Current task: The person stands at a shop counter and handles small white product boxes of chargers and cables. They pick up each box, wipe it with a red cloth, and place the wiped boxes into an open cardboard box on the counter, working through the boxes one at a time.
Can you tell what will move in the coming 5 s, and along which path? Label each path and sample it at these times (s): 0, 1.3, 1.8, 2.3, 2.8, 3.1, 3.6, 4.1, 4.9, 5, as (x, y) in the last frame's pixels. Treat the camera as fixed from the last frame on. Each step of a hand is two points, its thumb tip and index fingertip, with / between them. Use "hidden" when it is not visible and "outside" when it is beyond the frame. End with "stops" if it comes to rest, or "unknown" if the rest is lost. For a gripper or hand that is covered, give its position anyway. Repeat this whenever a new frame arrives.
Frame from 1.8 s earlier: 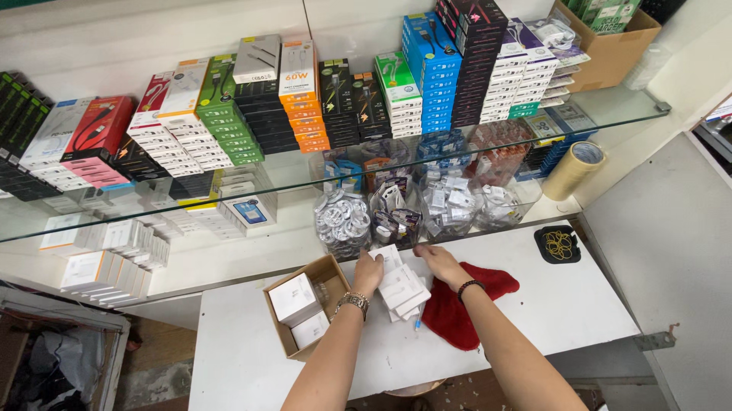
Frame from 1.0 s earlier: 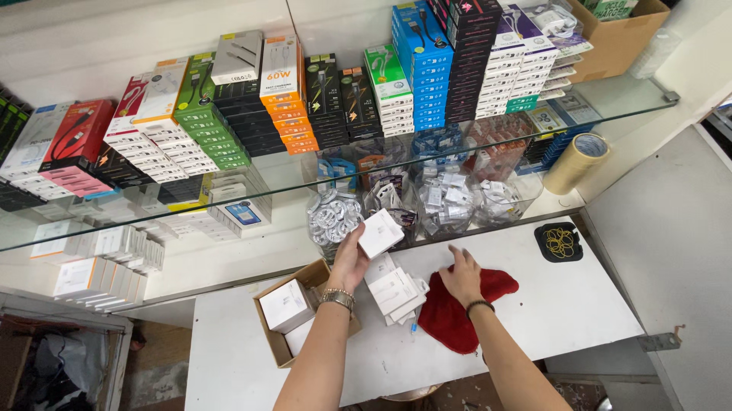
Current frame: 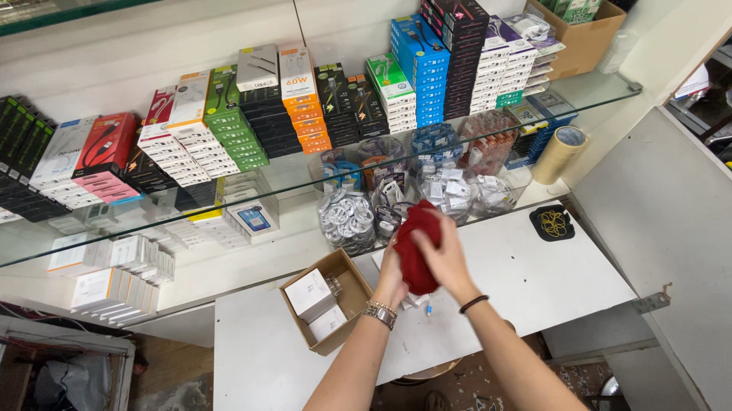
red cloth: (417, 245) (475, 240) (468, 283) stops
small white product box: hidden (403, 245) (363, 258) (334, 297) (333, 307) (329, 315) (331, 317) (329, 315) (338, 309) (332, 312)
left hand: (402, 234)/(408, 222) (405, 248)/(395, 230) (364, 263)/(353, 241) (315, 294)/(311, 265) (313, 295)/(314, 264) (315, 308)/(314, 265) stops
right hand: (428, 228)/(441, 208) (471, 221)/(489, 209) (379, 247)/(373, 218) (343, 295)/(345, 272) (341, 305)/(341, 296) (329, 313)/(336, 311) (332, 306)/(345, 299) (338, 319)/(346, 306) (338, 291)/(349, 294) (334, 293)/(340, 295)

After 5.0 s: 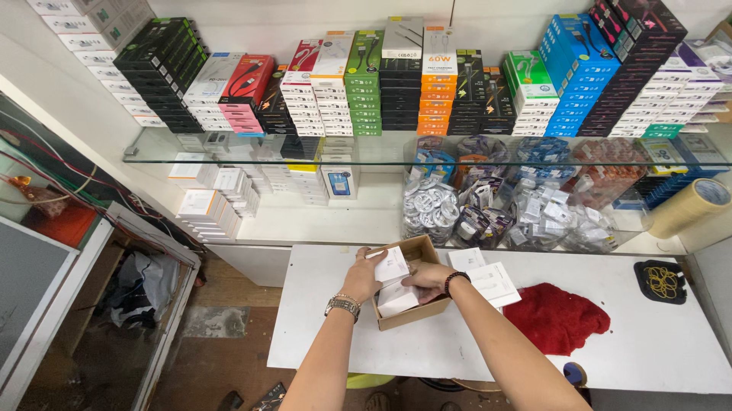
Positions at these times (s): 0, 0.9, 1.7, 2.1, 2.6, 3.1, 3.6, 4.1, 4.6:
red cloth: (555, 317) (555, 317) (555, 317) (555, 317) (555, 317) (555, 317) (576, 288) (564, 264) (505, 244)
small white product box: (492, 281) (492, 281) (492, 281) (492, 281) (492, 281) (487, 274) (489, 256) (509, 260) (495, 251)
left hand: (378, 285)/(387, 249) (380, 288)/(385, 250) (378, 287)/(385, 250) (379, 286)/(385, 249) (422, 264)/(412, 236) (483, 297)/(465, 256) (478, 249)/(476, 242) (504, 260)/(496, 239) (498, 274)/(492, 249)
right hand: (400, 280)/(403, 283) (397, 304)/(409, 298) (402, 304)/(409, 298) (401, 301)/(404, 287) (458, 237)/(454, 241) (517, 275)/(523, 270) (570, 288)/(573, 270) (549, 247)/(563, 240) (503, 238)/(512, 229)

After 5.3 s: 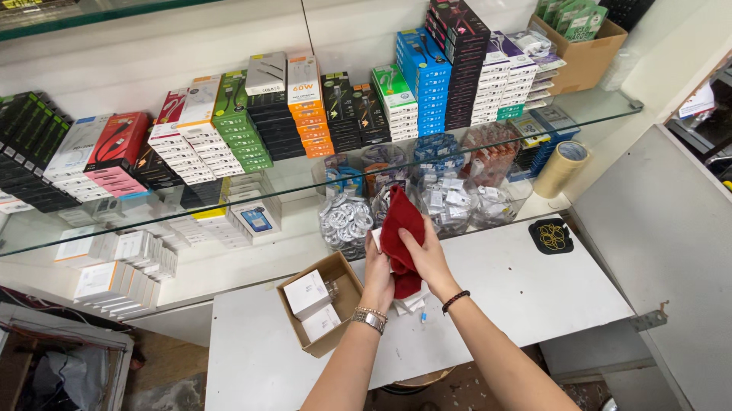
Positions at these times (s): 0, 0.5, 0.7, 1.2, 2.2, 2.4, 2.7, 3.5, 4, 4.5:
red cloth: (401, 237) (461, 286) stops
small white product box: (379, 240) (349, 246) (353, 255) (344, 270) (338, 277) (337, 279) (333, 289) (320, 314) (325, 317) (327, 318)
left hand: (385, 236)/(379, 225) (350, 242)/(340, 233) (355, 259)/(348, 243) (334, 295)/(324, 264) (340, 274)/(335, 259) (311, 285)/(316, 274) (308, 295)/(319, 284) (305, 291)/(324, 284) (315, 306)/(317, 285) (313, 294)/(318, 271)
right hand: (403, 232)/(407, 216) (455, 270)/(473, 253) (407, 244)/(410, 223) (350, 270)/(354, 244) (408, 249)/(408, 242) (351, 268)/(347, 266) (343, 274)/(342, 269) (341, 298)/(341, 291) (327, 305)/(347, 303) (331, 322)/(350, 313)

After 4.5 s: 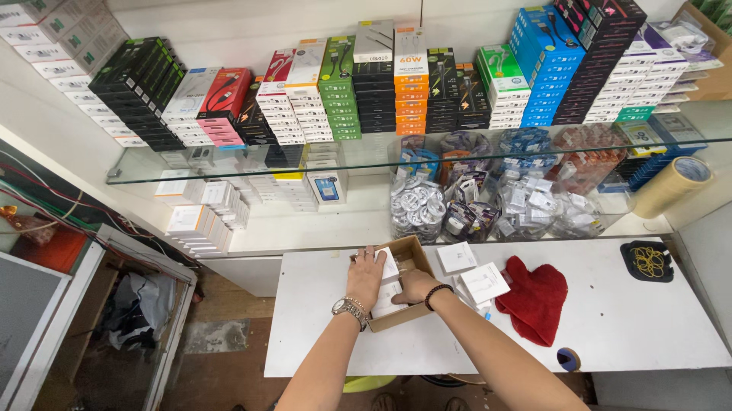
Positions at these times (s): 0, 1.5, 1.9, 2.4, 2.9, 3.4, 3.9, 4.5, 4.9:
red cloth: (533, 298) (487, 239) (511, 236) (493, 241) (516, 237) (536, 266) (531, 294) stops
small white product box: (485, 283) hidden (488, 256) (493, 262) (489, 249) (463, 243) (420, 281) (383, 294) (385, 298)
left hand: (374, 273)/(381, 252) (473, 234)/(488, 231) (459, 237)/(476, 237) (485, 263)/(478, 254) (472, 242)/(467, 236) (433, 227)/(437, 223) (407, 267)/(399, 255) (380, 284)/(368, 257) (381, 309)/(367, 255)
right hand: (388, 303)/(405, 299) (481, 257)/(494, 239) (504, 235)/(518, 225) (491, 232)/(497, 224) (503, 226)/(509, 221) (531, 268)/(554, 260) (417, 269)/(412, 254) (391, 284)/(401, 269) (391, 298)/(403, 269)

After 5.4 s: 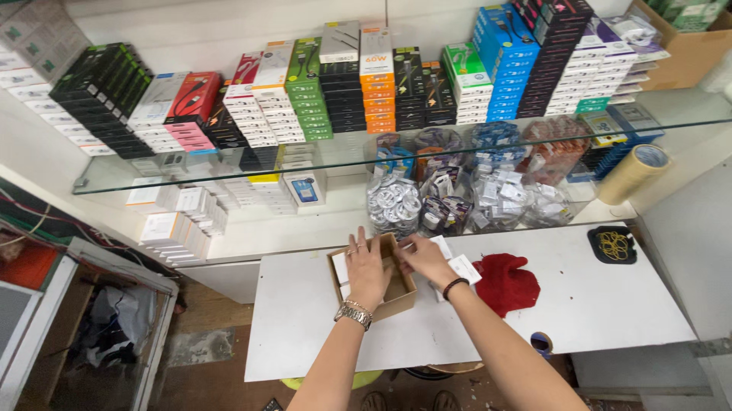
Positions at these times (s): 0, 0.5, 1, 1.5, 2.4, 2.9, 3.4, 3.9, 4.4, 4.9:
red cloth: (506, 283) (500, 290) (478, 235) (470, 226) (464, 233) (497, 282) stops
small white product box: (463, 272) (462, 275) hidden hidden (453, 233) (419, 248) (364, 289) (360, 293) (363, 294) (369, 297)
left hand: (390, 268)/(376, 234) (465, 301)/(448, 253) (460, 228)/(456, 225) (462, 251)/(451, 230) (438, 220)/(434, 215) (413, 244)/(402, 225) (362, 282)/(347, 238) (362, 289)/(331, 241) (354, 300)/(329, 242) (436, 251)/(426, 230)
right hand: (398, 252)/(400, 246) (481, 318)/(489, 281) (469, 262)/(478, 235) (468, 227)/(476, 214) (468, 230)/(459, 220) (480, 261)/(501, 245) (373, 279)/(372, 269) (371, 281)/(377, 271) (380, 298)/(382, 273) (455, 248)/(460, 247)

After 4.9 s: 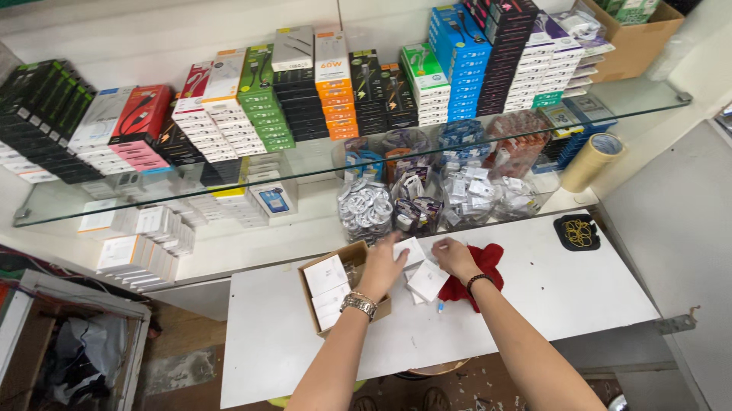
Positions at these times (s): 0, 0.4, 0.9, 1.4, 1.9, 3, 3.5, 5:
red cloth: (476, 274) (469, 278) (451, 246) (429, 237) (439, 233) (482, 273) (482, 273) (479, 280)
small white product box: (428, 281) (430, 278) (428, 252) (425, 250) (422, 248) (368, 247) (371, 257) (354, 279)
left hand: (408, 251)/(398, 231) (437, 301)/(413, 259) (435, 237)/(441, 243) (408, 236)/(417, 232) (433, 254)/(424, 230) (357, 266)/(338, 235) (366, 303)/(351, 254) (412, 269)/(393, 233)
right hand: (428, 246)/(433, 245) (452, 303)/(463, 266) (450, 249)/(458, 233) (424, 254)/(430, 232) (438, 233)/(443, 219) (373, 236)/(376, 229) (382, 249)/(380, 236) (452, 301)/(469, 266)

